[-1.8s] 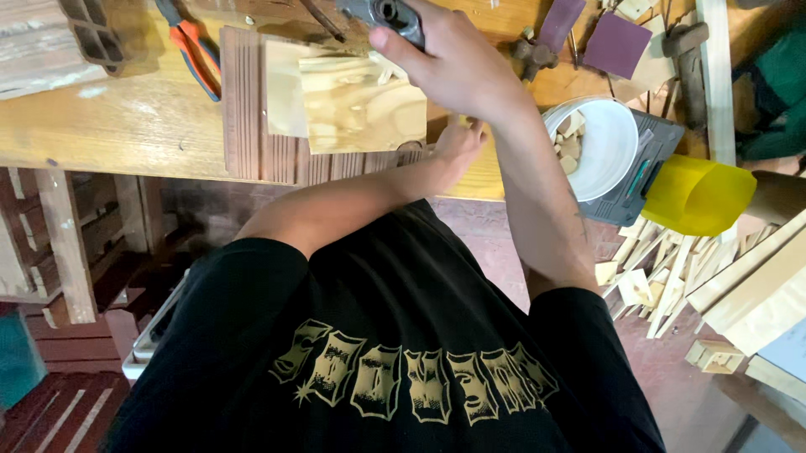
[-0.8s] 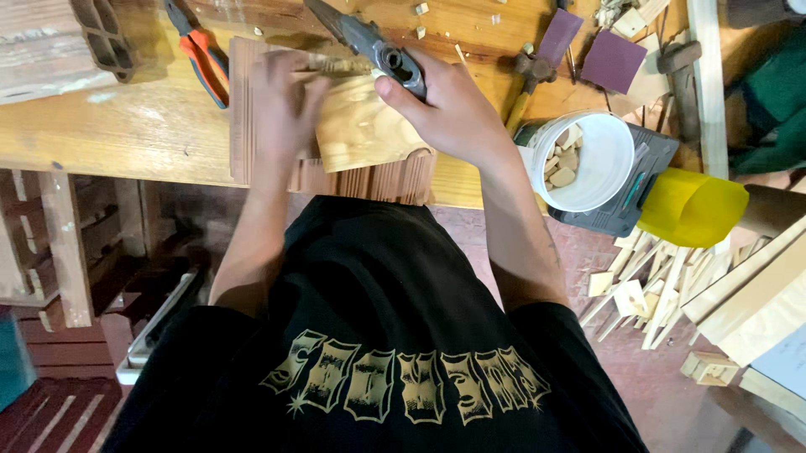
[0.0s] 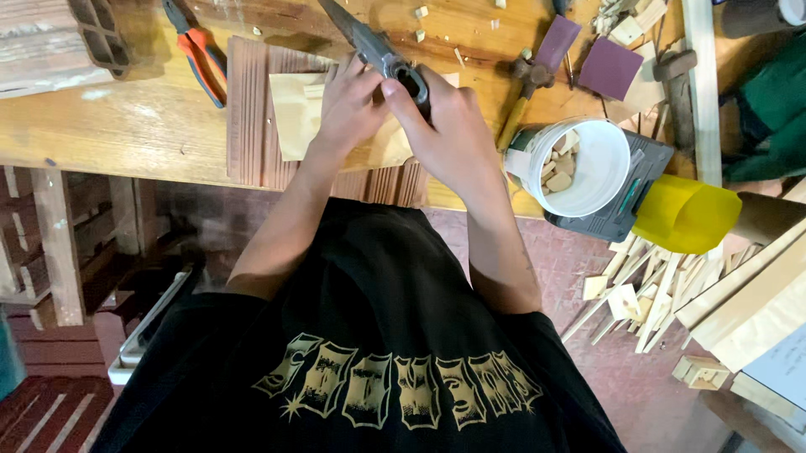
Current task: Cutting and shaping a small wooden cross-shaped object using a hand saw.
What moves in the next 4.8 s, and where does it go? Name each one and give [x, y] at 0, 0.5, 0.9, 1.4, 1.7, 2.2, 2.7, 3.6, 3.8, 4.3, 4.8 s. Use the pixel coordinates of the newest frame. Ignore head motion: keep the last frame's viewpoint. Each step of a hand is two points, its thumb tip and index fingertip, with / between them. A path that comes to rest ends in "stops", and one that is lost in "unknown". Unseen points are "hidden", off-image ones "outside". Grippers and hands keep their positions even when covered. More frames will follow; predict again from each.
grey-handled hand saw: [384, 58] [390, 67] [387, 60] [409, 75] [385, 68] [410, 81] [408, 94] [395, 76] [384, 64] [409, 76] [385, 67]
pale wood-grain board: [375, 130] [366, 131] [364, 131] [363, 130] [357, 136] [365, 133] [365, 133] [357, 136] stops
left hand: [393, 80]/[387, 81] [400, 98]/[393, 84] [399, 93]/[389, 88] [402, 101]/[395, 86] [391, 97]/[378, 90] [403, 99]/[394, 80] [403, 100]/[393, 80] [390, 92]/[384, 82] [391, 82]/[384, 79] [398, 98]/[384, 89] [392, 93]/[384, 89]
right hand: [388, 83]/[414, 114] [389, 94]/[412, 123] [386, 89]/[395, 108] [399, 106]/[420, 117] [378, 91]/[403, 103] [395, 110]/[424, 119] [403, 125]/[431, 136] [376, 101]/[407, 95] [365, 88]/[393, 80] [390, 107]/[417, 98] [376, 94]/[409, 93]

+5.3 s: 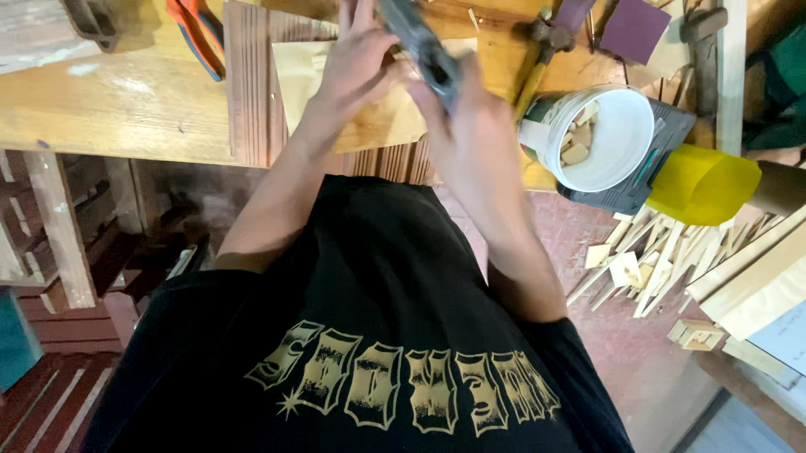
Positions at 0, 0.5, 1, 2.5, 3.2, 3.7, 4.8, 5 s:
grey-handled hand saw: [424, 50] [439, 63] [431, 37] [448, 14] [415, 29] [424, 33] [413, 17] [411, 18]
left hand: [395, 52]/[395, 52] [417, 60]/[398, 53] [425, 61]/[406, 50] [405, 96]/[362, 50] [418, 73]/[402, 61] [414, 73]/[409, 59] [427, 68]/[407, 14] [419, 58]/[397, 20]
right hand: [408, 86]/[445, 80] [435, 96]/[469, 90] [422, 69]/[453, 61] outside/[438, 25] [411, 61]/[425, 75] [417, 70]/[442, 73] [406, 44]/[422, 53] [403, 41]/[423, 57]

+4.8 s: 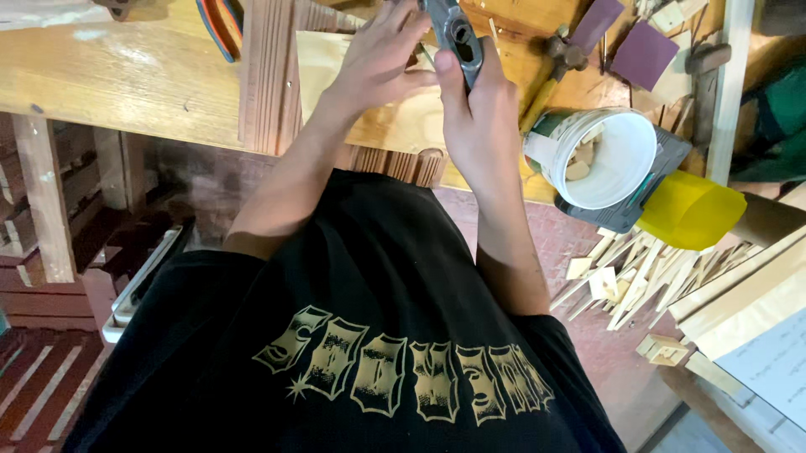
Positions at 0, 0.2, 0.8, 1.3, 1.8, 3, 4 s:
grey-handled hand saw: [453, 28] [451, 29] [446, 32] [462, 44] [465, 47] [476, 73] [451, 31]
left hand: [450, 76]/[436, 20] [442, 64]/[424, 24] [427, 65]/[428, 53] [438, 76]/[432, 60] [432, 72]/[431, 54] [416, 75]/[415, 77] [428, 112]/[408, 48]
right hand: [446, 54]/[455, 63] [444, 51]/[456, 67] [436, 65]/[448, 76] [449, 79]/[458, 81] [451, 77]/[468, 72] [460, 100]/[483, 107] [444, 60]/[457, 74]

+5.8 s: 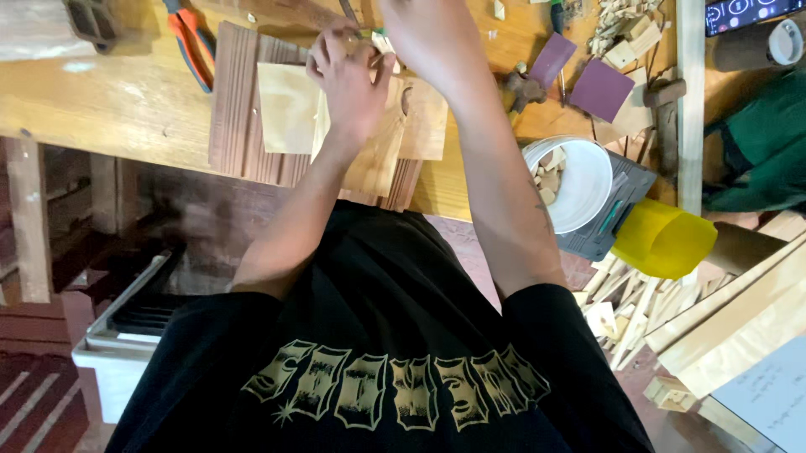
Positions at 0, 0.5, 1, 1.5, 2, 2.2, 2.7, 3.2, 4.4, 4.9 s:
grey-handled hand saw: [390, 5] [375, 18] [362, 45] [371, 61] [359, 64] [373, 54] [370, 47] [380, 57] [338, 57] [341, 54]
small wooden cross: [384, 53] [376, 87] [359, 88] [364, 78] [357, 80] [368, 79] [370, 76] [367, 76] [359, 83] [360, 79]
left hand: [389, 56]/[375, 68] [387, 101]/[362, 89] [351, 99]/[360, 98] [346, 99]/[362, 94] [363, 96]/[360, 92] [364, 92]/[363, 90] [362, 90]/[364, 87] [365, 90]/[365, 95] [375, 96]/[371, 86] [377, 92]/[352, 95]
right hand: outside [362, 34]/[383, 59] [352, 67]/[368, 81] [363, 100]/[388, 107] [349, 96]/[372, 100] [365, 86]/[387, 98] [356, 77]/[379, 91] [363, 79]/[384, 81] [364, 76]/[367, 105] [350, 68]/[356, 91]

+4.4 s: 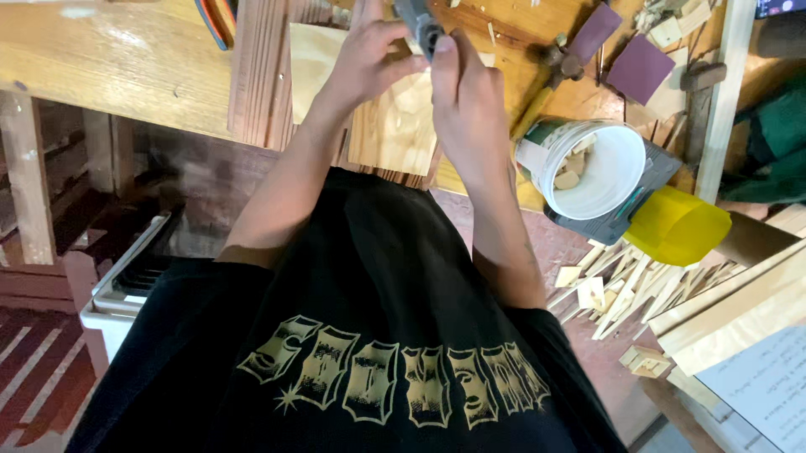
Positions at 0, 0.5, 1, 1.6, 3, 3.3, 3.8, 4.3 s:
grey-handled hand saw: [421, 21] [425, 18] [420, 18] [416, 14] [450, 38] [452, 40] [459, 29] [467, 41]
left hand: [431, 64]/[424, 51] [431, 60]/[401, 59] [434, 59]/[409, 56] [433, 56]/[418, 54] [410, 69]/[412, 64] [413, 63]/[416, 64] [417, 60]/[419, 63] [415, 56]/[418, 58]
right hand: [451, 47]/[441, 79] [440, 38]/[430, 61] [442, 39]/[432, 63] [431, 42]/[432, 62] [456, 73]/[445, 96] [447, 75]/[451, 91] [453, 52]/[452, 61] [470, 70]/[467, 68]

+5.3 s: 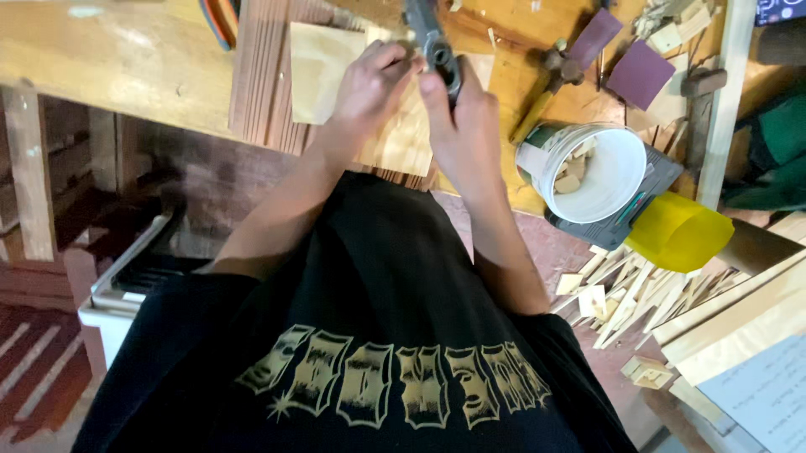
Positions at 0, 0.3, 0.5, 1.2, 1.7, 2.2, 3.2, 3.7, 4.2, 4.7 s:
grey-handled hand saw: [432, 43] [436, 24] [429, 33] [428, 20] [426, 24] [437, 24] [442, 15] [430, 20] [436, 20] [425, 18]
pale wood-grain board: [397, 120] [394, 117] [389, 117] [410, 111] [410, 98] [417, 109] [416, 105] [417, 115] stops
small wooden cross: [414, 54] [419, 54] [414, 46] [421, 55] [424, 58] [436, 54] [428, 42] [425, 44] [419, 42] [415, 41]
left hand: [420, 63]/[412, 62] [427, 60]/[429, 47] [426, 64]/[430, 48] [427, 69]/[404, 25] [439, 167]/[453, 136] [448, 51]/[437, 41] [439, 58]/[443, 36] [437, 51]/[443, 16] [432, 56]/[429, 40] [433, 57]/[437, 36]
right hand: [433, 74]/[434, 79] [459, 45]/[455, 93] [448, 59]/[453, 97] [445, 43]/[450, 76] [444, 48]/[461, 78] [462, 52]/[473, 88] [482, 35]/[483, 79] [451, 39]/[460, 73] [457, 43]/[448, 76] [448, 36]/[452, 75]

